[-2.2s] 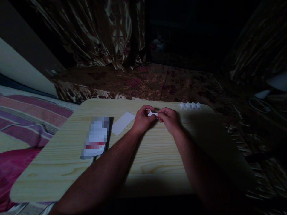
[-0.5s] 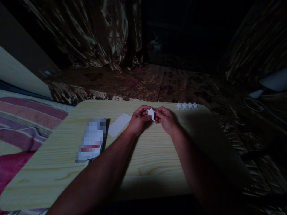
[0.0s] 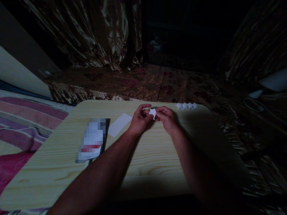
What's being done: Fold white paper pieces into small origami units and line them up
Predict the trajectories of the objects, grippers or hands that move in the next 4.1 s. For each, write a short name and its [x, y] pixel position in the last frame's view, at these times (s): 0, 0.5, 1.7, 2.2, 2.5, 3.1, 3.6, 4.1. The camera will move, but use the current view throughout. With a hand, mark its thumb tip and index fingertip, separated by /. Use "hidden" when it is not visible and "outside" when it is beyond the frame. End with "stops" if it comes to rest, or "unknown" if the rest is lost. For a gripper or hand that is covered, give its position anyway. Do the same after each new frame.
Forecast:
small white origami unit: [152, 113] [156, 116] [156, 117] [155, 117] [155, 117] [154, 117] [156, 119] [152, 112]
left hand: [154, 116]/[151, 106] [155, 117]/[153, 113] [156, 118]/[154, 116] [156, 117]/[154, 113] [156, 117]/[154, 114] [155, 117]/[153, 115] [156, 119]/[155, 116] [152, 115]/[148, 112]

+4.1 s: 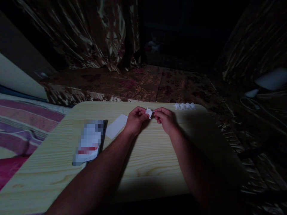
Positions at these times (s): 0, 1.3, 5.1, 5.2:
small white origami unit: [149, 113] [149, 111] hidden [199, 107]
left hand: [150, 115]/[146, 112] [150, 115]/[143, 110] [158, 118]/[156, 117] [158, 120]/[158, 117]

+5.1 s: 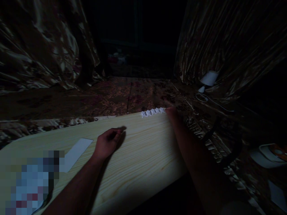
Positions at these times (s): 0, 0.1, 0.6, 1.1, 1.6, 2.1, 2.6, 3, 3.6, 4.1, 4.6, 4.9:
white paper sheet: [77, 154] [77, 154] [77, 154] [81, 150] [83, 150] [83, 149] [82, 149] [82, 149] [85, 144] [99, 139] [114, 134] [117, 134]
left hand: [121, 134]/[121, 132] [122, 135]/[123, 132] [113, 138]/[113, 135] [86, 151]/[80, 147] [86, 151]/[79, 148] [87, 150]/[78, 145] [85, 151]/[79, 145] [83, 150]/[76, 143] [81, 147]/[79, 140] [99, 135]/[98, 134] [112, 130]/[113, 129] [105, 128]/[107, 125]

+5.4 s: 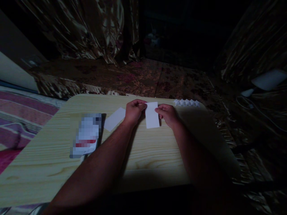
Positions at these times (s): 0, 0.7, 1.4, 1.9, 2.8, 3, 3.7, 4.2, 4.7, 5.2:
left hand: [147, 105]/[146, 104] [147, 105]/[146, 103] [147, 105]/[146, 104] [146, 102]/[145, 108] [150, 107]/[149, 105] [152, 108]/[149, 103] [154, 109]/[152, 104] [156, 111]/[155, 106] stops
right hand: [155, 109]/[157, 111] [153, 110]/[152, 110] [155, 110]/[152, 104] [154, 111]/[150, 105] [155, 107]/[153, 102] [154, 108]/[154, 104] [155, 108]/[155, 104] [156, 107]/[157, 105] stops

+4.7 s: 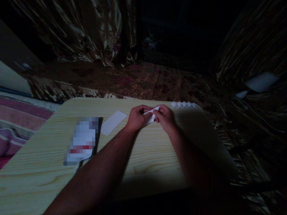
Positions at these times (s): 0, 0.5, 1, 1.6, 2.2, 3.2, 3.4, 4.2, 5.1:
right hand: [154, 110]/[155, 109] [153, 110]/[155, 109] [154, 110]/[156, 113] [155, 109]/[157, 113] [156, 109]/[157, 113] [156, 109]/[159, 112] [160, 107]/[161, 110] [156, 109]/[157, 112] [158, 109]/[158, 111]

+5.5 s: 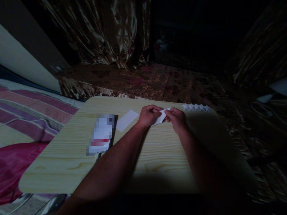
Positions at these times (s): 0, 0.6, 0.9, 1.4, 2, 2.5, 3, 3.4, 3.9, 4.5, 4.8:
white paper sheet: [161, 117] [161, 116] [161, 116] [159, 114] [159, 115] [158, 113] [159, 112] [161, 113] [160, 114] [157, 120] [156, 121]
left hand: [163, 113]/[161, 111] [162, 112]/[160, 110] [161, 112]/[160, 110] [160, 110]/[158, 108] [160, 111]/[158, 108] [159, 109]/[156, 107] [159, 108]/[156, 106] [162, 110]/[159, 107] [161, 111]/[159, 108] [162, 114]/[160, 114] [159, 112]/[158, 111]
right hand: [167, 110]/[167, 113] [164, 112]/[166, 116] [163, 112]/[165, 117] [162, 112]/[163, 117] [160, 113]/[161, 116] [160, 113]/[162, 120] [161, 114]/[162, 120] [164, 113]/[163, 118] [163, 113]/[163, 119] [160, 117]/[164, 122] [159, 118]/[162, 123]

